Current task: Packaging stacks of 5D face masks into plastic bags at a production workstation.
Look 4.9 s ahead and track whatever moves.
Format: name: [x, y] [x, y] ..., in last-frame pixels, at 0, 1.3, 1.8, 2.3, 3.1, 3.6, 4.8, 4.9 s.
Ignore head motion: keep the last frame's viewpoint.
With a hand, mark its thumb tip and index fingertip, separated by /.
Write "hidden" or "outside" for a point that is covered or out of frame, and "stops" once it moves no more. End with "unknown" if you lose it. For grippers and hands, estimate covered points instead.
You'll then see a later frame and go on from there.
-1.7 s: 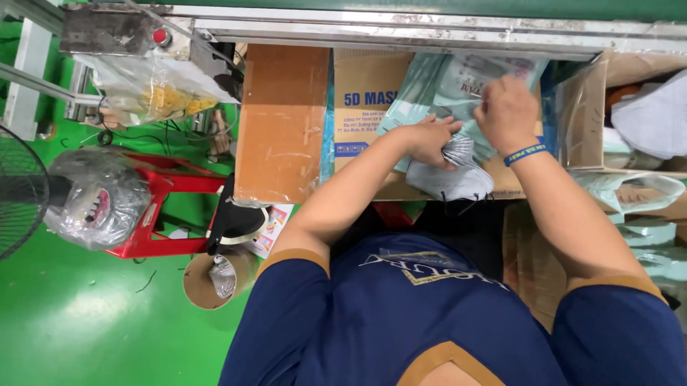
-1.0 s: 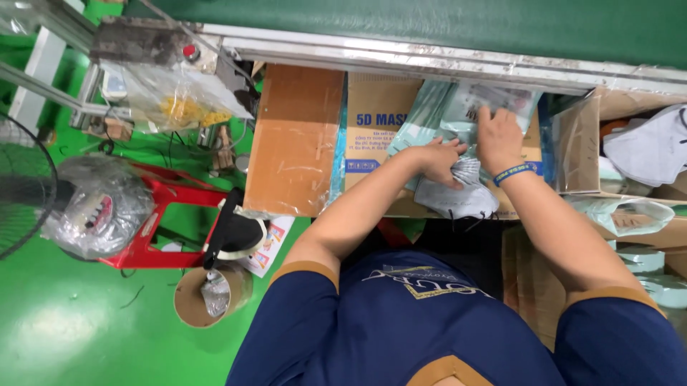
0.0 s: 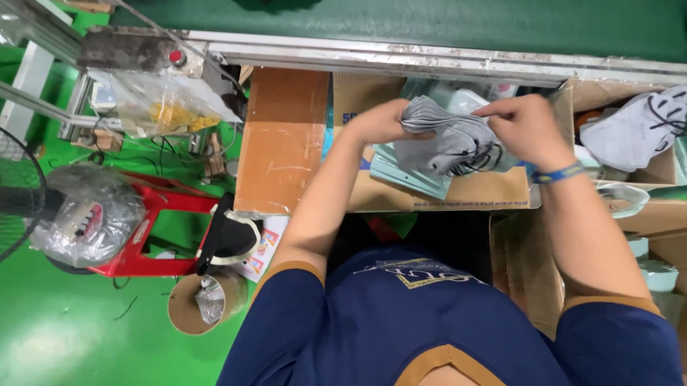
stack of grey face masks: [445, 139] [478, 220] [468, 224] [591, 113] hidden hidden hidden hidden
mint green printed plastic bag: [483, 123] [479, 209] [468, 218] [597, 93] hidden hidden hidden hidden
stack of grey face masks: hidden hidden hidden outside outside [348, 103] [336, 117] [389, 135]
left hand: [432, 141]/[437, 127] [455, 207]/[463, 187] [448, 202]/[441, 196] [415, 147]/[418, 108] outside [353, 152]/[325, 71] [333, 136]/[331, 114] [368, 141]/[373, 105]
right hand: [488, 122]/[478, 114] [480, 214]/[470, 197] [487, 200]/[484, 196] [597, 145]/[595, 144] [456, 111]/[455, 97] [380, 145]/[381, 126] [481, 113]/[483, 102] [474, 122]/[479, 118]

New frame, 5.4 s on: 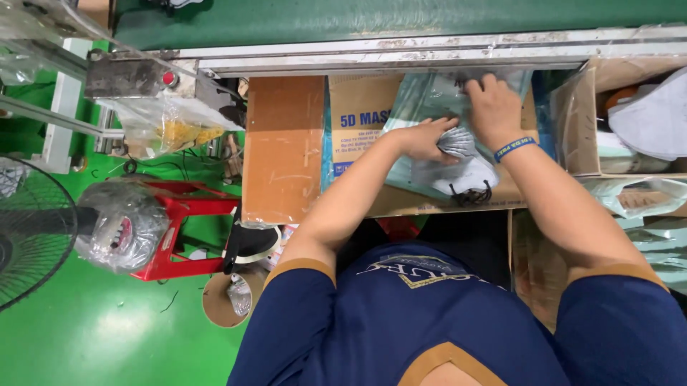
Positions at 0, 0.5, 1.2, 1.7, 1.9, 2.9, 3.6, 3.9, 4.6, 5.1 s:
stack of grey face masks: [456, 166] [431, 130] [449, 190] [450, 211] [460, 214] [534, 142] hidden hidden hidden hidden
mint green printed plastic bag: [483, 99] [487, 105] [453, 186] [452, 201] [459, 205] [543, 120] hidden hidden hidden hidden
stack of grey face masks: hidden hidden hidden hidden hidden hidden outside outside [342, 156] [346, 161]
left hand: [455, 166]/[456, 118] [431, 129]/[432, 119] [455, 190]/[465, 173] [440, 183]/[436, 167] [441, 188]/[436, 180] [400, 157]/[400, 131] outside outside [348, 191]/[326, 133] [348, 184]/[331, 140]
right hand: [477, 101]/[472, 91] [480, 119]/[473, 104] [445, 204]/[434, 163] [463, 180]/[458, 173] [472, 182]/[471, 178] [539, 152]/[547, 142] [573, 117]/[563, 121] [396, 123]/[405, 75] [350, 180]/[348, 131] [361, 192]/[354, 142]

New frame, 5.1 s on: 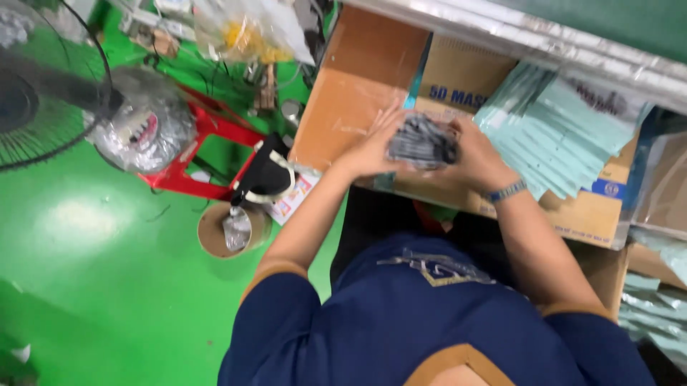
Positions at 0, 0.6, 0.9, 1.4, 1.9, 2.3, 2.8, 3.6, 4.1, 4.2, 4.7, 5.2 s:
stack of grey face masks: [422, 143] [461, 144] [405, 151] [499, 202] [502, 205] [518, 193] [539, 134] [552, 242] [540, 253] [538, 253] [538, 250] [521, 257]
mint green printed plastic bag: [588, 109] [588, 109] [588, 109] [587, 128] [574, 119] [594, 131] [618, 155] [600, 243] [601, 256] [598, 255] [603, 253] [591, 259]
left hand: [412, 166]/[415, 115] [429, 189]/[434, 126] [390, 159]/[403, 136] [500, 203]/[505, 171] [504, 206]/[504, 185] [502, 194]/[513, 175] [524, 146]/[522, 138] [524, 222]/[533, 213] [519, 223]/[531, 216] [513, 223]/[528, 216] [516, 220]/[526, 215] [492, 224]/[479, 213]
right hand: [426, 179]/[439, 126] [428, 181]/[431, 150] [540, 158]/[542, 136] [538, 163]/[546, 157] [532, 145]/[537, 125] [560, 132]/[546, 128] [521, 158]/[552, 123] [549, 234]/[546, 217] [564, 248]/[553, 225] [565, 253]/[552, 228] [567, 253]/[549, 226] [558, 252]/[548, 221]

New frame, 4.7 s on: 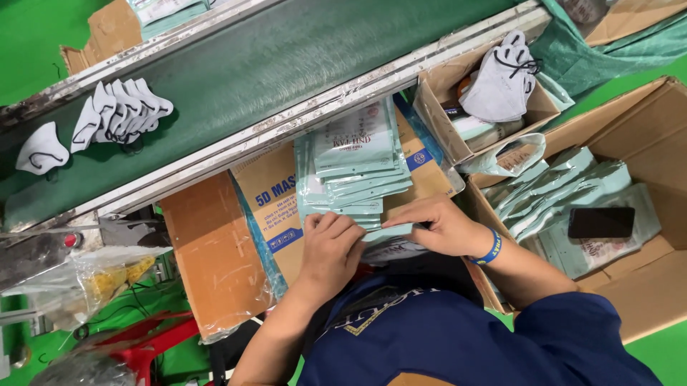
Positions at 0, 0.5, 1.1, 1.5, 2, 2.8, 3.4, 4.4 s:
stack of grey face masks: [395, 249] [385, 266] hidden hidden hidden hidden hidden hidden
mint green printed plastic bag: [393, 241] [383, 259] hidden hidden hidden hidden hidden hidden
stack of grey face masks: [121, 113] [121, 113] [121, 113] [131, 110] [282, 175] [281, 261] [302, 235] [397, 226]
mint green printed plastic bag: [352, 137] [352, 137] [352, 137] [352, 137] [352, 137] [352, 137] [352, 137] [377, 144]
left hand: [363, 242]/[363, 235] [350, 259]/[333, 260] [195, 156]/[137, 127] [154, 100]/[141, 90] [275, 215]/[238, 181] [287, 265]/[257, 239] [290, 287]/[261, 241] [390, 227]/[379, 206]
right hand: [417, 232]/[388, 226] [404, 241]/[379, 226] [523, 109]/[508, 96] [428, 162]/[422, 162] [306, 207]/[299, 179] [306, 259]/[283, 236] [317, 260]/[304, 243] [387, 163]/[382, 156]

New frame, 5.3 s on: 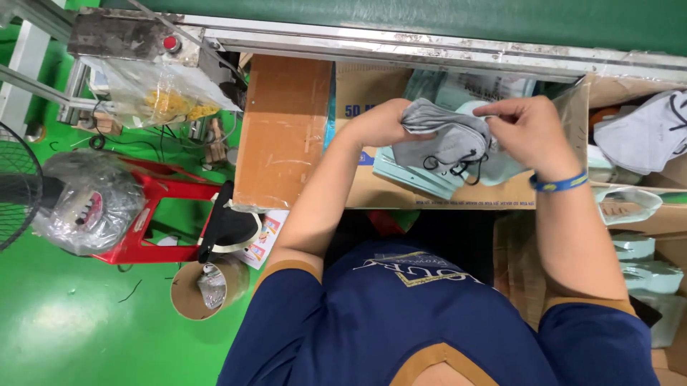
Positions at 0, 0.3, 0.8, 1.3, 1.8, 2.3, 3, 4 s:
stack of grey face masks: [445, 139] [455, 115] [469, 132] [475, 199] [463, 199] [472, 215] [484, 214] hidden
mint green printed plastic bag: [496, 139] [509, 126] [495, 131] [479, 189] [470, 179] [481, 192] [495, 194] hidden
left hand: [433, 140]/[435, 125] [436, 126]/[430, 116] [444, 154]/[453, 149] [442, 206]/[440, 204] [451, 175]/[449, 165] [440, 192]/[427, 181] [447, 190]/[438, 182] [373, 133]/[370, 112]
right hand: [487, 124]/[474, 117] [442, 137]/[453, 105] [446, 158]/[452, 124] [469, 195]/[468, 160] [475, 168]/[475, 163] [507, 174]/[506, 175] [525, 176]/[525, 176] [615, 134]/[614, 124]

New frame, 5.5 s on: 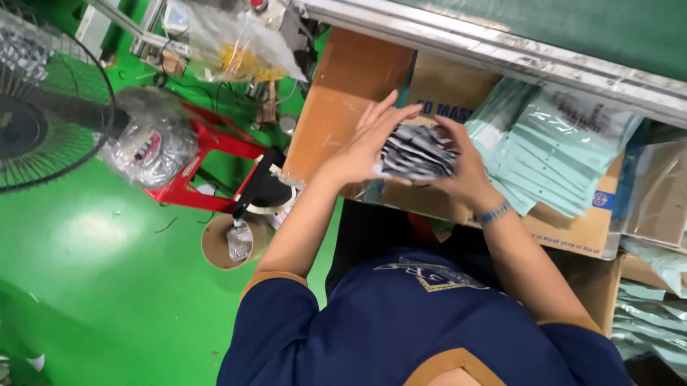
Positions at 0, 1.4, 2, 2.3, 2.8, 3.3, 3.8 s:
stack of grey face masks: [416, 152] [407, 157] [413, 189] [487, 167] [519, 190] [522, 145] [552, 130]
mint green printed plastic bag: [574, 123] [574, 123] [574, 123] [577, 106] [573, 116] [561, 142] [587, 122]
left hand: [410, 181]/[410, 104] [396, 167]/[398, 134] [399, 181]/[415, 159] [456, 168]/[486, 132] [509, 192]/[529, 142] [500, 148]/[510, 135] [510, 146]/[517, 141]
right hand: [419, 176]/[435, 122] [409, 179]/[422, 143] [524, 165]/[527, 148] [554, 143]/[559, 141] [553, 134]/[561, 119] [570, 144]/[563, 129] [511, 171]/[533, 134]

